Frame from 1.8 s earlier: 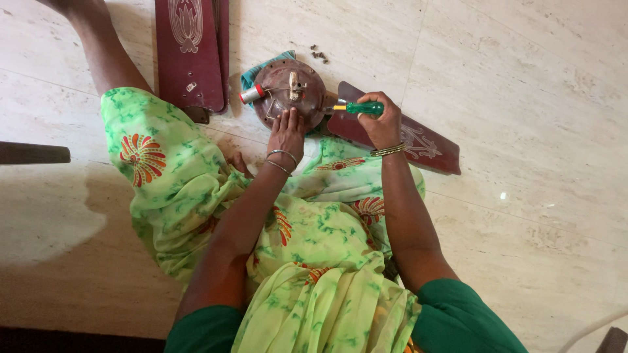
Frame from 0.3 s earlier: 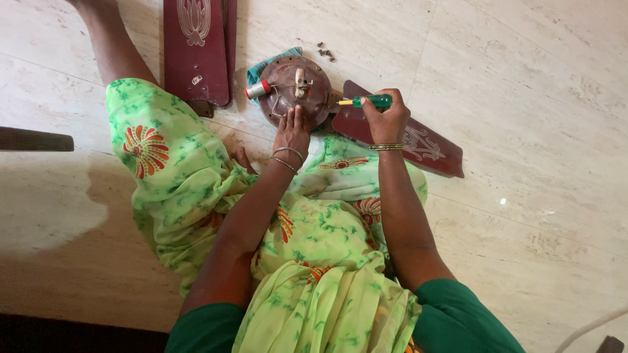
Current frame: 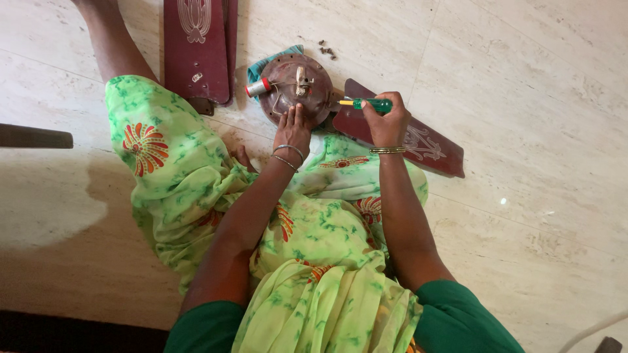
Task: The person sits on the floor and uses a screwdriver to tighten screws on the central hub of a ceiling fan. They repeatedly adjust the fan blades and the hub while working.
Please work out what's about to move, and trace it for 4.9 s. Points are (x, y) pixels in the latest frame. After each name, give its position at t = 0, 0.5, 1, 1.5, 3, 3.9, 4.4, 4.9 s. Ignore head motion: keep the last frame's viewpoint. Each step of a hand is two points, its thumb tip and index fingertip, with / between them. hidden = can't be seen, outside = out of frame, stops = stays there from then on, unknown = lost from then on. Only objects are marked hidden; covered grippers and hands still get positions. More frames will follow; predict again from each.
green-handled screwdriver with yellow shaft: (364, 104) (362, 108) (362, 117) (362, 121) (365, 119) (362, 118) (363, 117) (359, 112)
left hand: (304, 132)/(303, 115) (313, 121)/(314, 110) (323, 111)/(322, 106) (320, 105)/(322, 102) (318, 108)/(322, 105) stops
right hand: (364, 102)/(378, 100) (363, 109)/(378, 107) (365, 119)/(378, 117) (364, 125)/(376, 122) (369, 120)/(380, 119) (366, 118)/(377, 119) (368, 118)/(379, 119) (363, 113)/(377, 110)

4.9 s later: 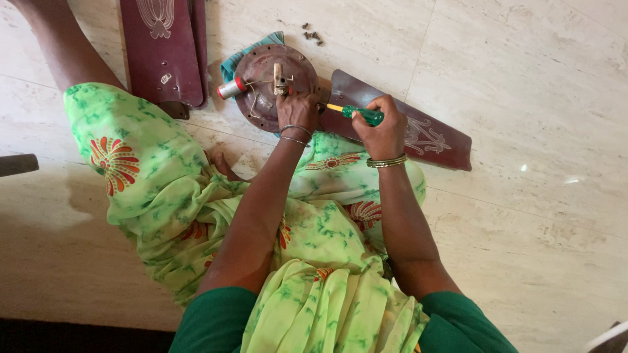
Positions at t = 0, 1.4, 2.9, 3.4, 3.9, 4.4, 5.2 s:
green-handled screwdriver with yellow shaft: (352, 112) (339, 99) (331, 99) (342, 101) stops
right hand: (357, 112)/(372, 109) (337, 100)/(348, 85) (333, 105)/(329, 88) (341, 101)/(352, 89) (346, 110)/(349, 94) (341, 105)/(350, 92) (358, 108)/(353, 104)

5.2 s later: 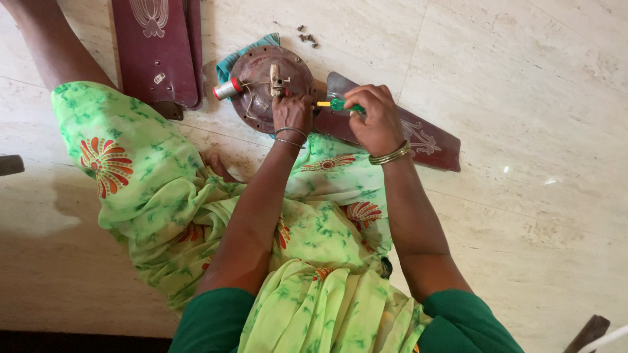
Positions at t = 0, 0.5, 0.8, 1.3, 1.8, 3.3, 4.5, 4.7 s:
right hand: (355, 111)/(351, 106) (367, 114)/(366, 107) (365, 114)/(362, 108) (359, 116)/(355, 110) stops

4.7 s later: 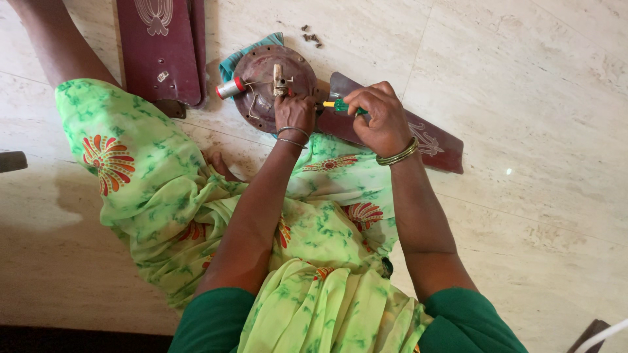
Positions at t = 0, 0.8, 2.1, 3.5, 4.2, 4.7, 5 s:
green-handled screwdriver with yellow shaft: (342, 105) (343, 106) (339, 104) (343, 105) (359, 109) (358, 112) (355, 114)
left hand: (311, 105)/(314, 104) (312, 106)/(316, 105) (321, 109)/(318, 102) (312, 104)/(318, 100) (304, 117)/(303, 107) (308, 115)/(303, 101) (310, 114)/(306, 106)
right hand: (362, 116)/(354, 111) (363, 116)/(357, 114) (362, 114)/(351, 112) (340, 106)/(353, 84) (363, 105)/(378, 93) (362, 109)/(377, 98) (358, 112)/(372, 100)

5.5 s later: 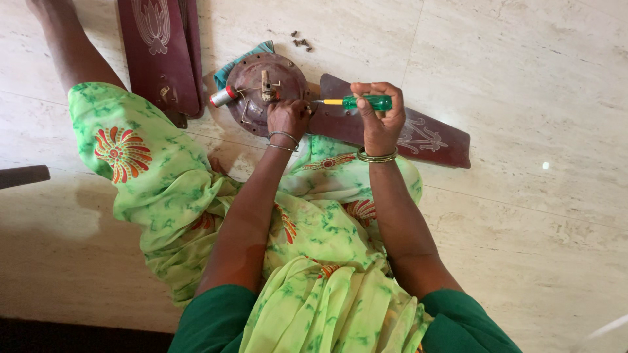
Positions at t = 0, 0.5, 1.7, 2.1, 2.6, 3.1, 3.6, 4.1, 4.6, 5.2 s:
green-handled screwdriver with yellow shaft: (354, 102) (362, 112) (374, 129) (369, 122) (368, 122) (370, 122) (370, 123) (370, 122) (369, 124) (373, 113)
left hand: (309, 112)/(307, 106) (305, 111)/(304, 102) (300, 99)/(298, 95) (294, 103)/(295, 100) (297, 106)/(292, 99) (302, 105)/(298, 96) (302, 105)/(299, 97) (303, 106)/(301, 99) (303, 105)/(303, 100) (304, 112)/(302, 97)
right hand: (358, 99)/(372, 87) (367, 107)/(381, 95) (398, 122)/(407, 112) (390, 112)/(399, 105) (386, 109)/(396, 103) (387, 110)/(397, 103) (386, 110)/(396, 103) (386, 110)/(397, 103) (382, 111)/(393, 104) (391, 103)/(403, 94)

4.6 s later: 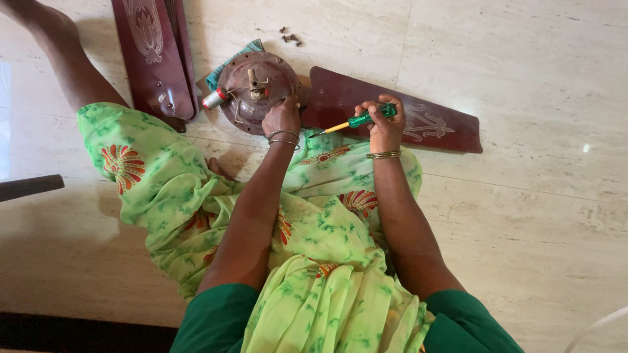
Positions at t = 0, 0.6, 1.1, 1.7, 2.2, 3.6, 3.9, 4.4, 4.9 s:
green-handled screwdriver with yellow shaft: (358, 121) (357, 110) (338, 93) (311, 118) (345, 106) (342, 91) (341, 90) (333, 92) (336, 86)
left hand: (296, 106)/(296, 101) (296, 113)/(293, 98) (282, 155)/(282, 148) (307, 131)/(305, 120) (285, 143)/(280, 128) (272, 142)/(271, 134) (272, 142)/(271, 134) (280, 128)/(280, 121) (338, 87)/(341, 68)
right hand: (370, 107)/(382, 98) (374, 99)/(387, 88) (342, 87)/(349, 73) (310, 104)/(317, 89) (337, 108)/(346, 95) (334, 93)/(342, 80) (334, 93)/(341, 79) (329, 95)/(327, 83) (334, 86)/(339, 80)

